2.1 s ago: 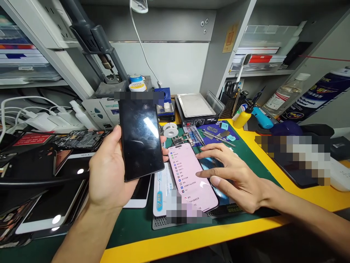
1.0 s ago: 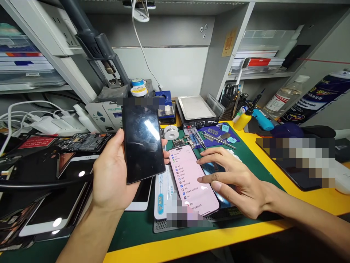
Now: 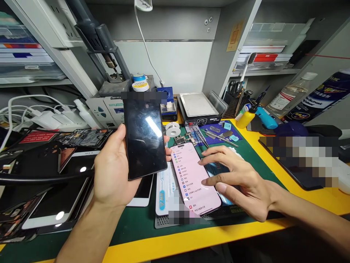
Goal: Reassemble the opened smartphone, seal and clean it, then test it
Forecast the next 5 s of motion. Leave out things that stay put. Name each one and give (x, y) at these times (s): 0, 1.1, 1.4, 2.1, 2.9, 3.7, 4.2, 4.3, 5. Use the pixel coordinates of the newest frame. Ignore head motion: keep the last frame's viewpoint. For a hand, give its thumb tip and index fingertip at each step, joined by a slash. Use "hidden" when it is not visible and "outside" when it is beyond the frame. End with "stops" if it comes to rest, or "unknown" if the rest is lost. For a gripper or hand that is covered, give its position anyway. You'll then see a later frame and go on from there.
right hand: (221, 187)/(205, 187) (215, 176)/(200, 175) (214, 174)/(200, 170) (214, 176)/(200, 166) (219, 181)/(205, 181) (214, 181)/(198, 169) (214, 181)/(199, 173) (215, 183)/(201, 179) (216, 184)/(202, 181)

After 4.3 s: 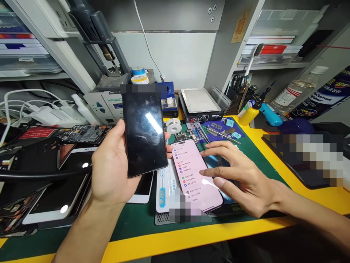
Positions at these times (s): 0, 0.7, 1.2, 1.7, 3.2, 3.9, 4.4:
right hand: (217, 181)/(203, 176) (218, 182)/(204, 179) (216, 180)/(200, 171) (219, 184)/(204, 181) (219, 181)/(203, 174) (221, 183)/(205, 180) (223, 185)/(206, 184)

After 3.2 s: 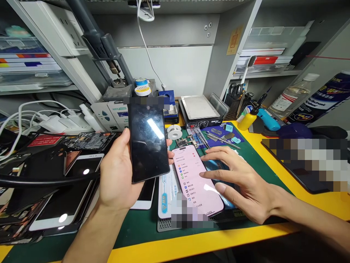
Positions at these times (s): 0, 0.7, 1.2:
right hand: (219, 186)/(203, 179) (221, 188)/(205, 185) (223, 190)/(206, 189)

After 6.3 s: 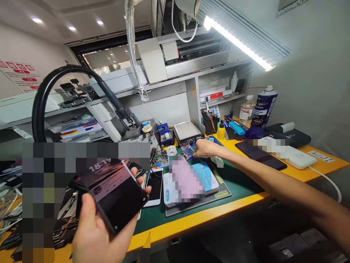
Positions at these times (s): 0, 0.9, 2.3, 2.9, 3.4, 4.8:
black Android smartphone: hidden (166, 149) (166, 151) (167, 153) (167, 153) (150, 149)
right hand: (194, 155)/(195, 151) (193, 146)/(195, 150) (178, 164)/(169, 154) (176, 158)/(165, 144) (173, 160)/(162, 147) (189, 153)/(197, 159)

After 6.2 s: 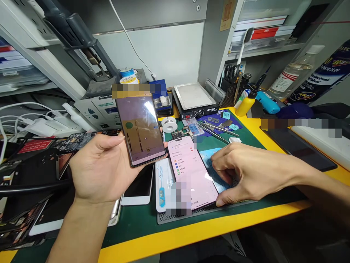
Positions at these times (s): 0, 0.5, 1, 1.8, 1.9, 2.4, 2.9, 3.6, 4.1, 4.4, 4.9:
black Android smartphone: (140, 127) (144, 128) (143, 129) (142, 128) (142, 129) (142, 130) (142, 130) (146, 133) (154, 135) (154, 136) (167, 142)
left hand: (124, 131)/(151, 117) (127, 134)/(148, 113) (127, 135)/(145, 112) (130, 135)/(141, 113) (129, 135)/(141, 114) (125, 135)/(144, 117) (123, 134)/(147, 119) (126, 140)/(149, 117) (165, 158)/(161, 128) (157, 162)/(155, 121) (157, 171)/(164, 125)
right hand: (219, 203)/(237, 183) (218, 196)/(235, 199) (206, 163)/(206, 177) unknown

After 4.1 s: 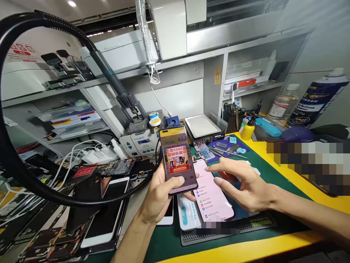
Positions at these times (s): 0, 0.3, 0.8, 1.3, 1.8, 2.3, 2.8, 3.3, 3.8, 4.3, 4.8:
black Android smartphone: (178, 160) (177, 160) (187, 165) (183, 163) (177, 161) (179, 161) (181, 161) stops
left hand: (187, 176)/(181, 155) (182, 179)/(177, 150) (182, 186)/(183, 152) (179, 167)/(181, 151) (177, 160)/(182, 154) (169, 158)/(182, 150) (172, 159)/(186, 152) (172, 160)/(185, 152) (171, 160)/(183, 150) (169, 159)/(185, 151) (167, 159)/(185, 151)
right hand: (218, 179)/(208, 174) (216, 179)/(206, 175) (210, 173)/(196, 154) (217, 176)/(203, 156) (219, 180)/(204, 163) (221, 180)/(207, 164) (219, 180)/(204, 163) stops

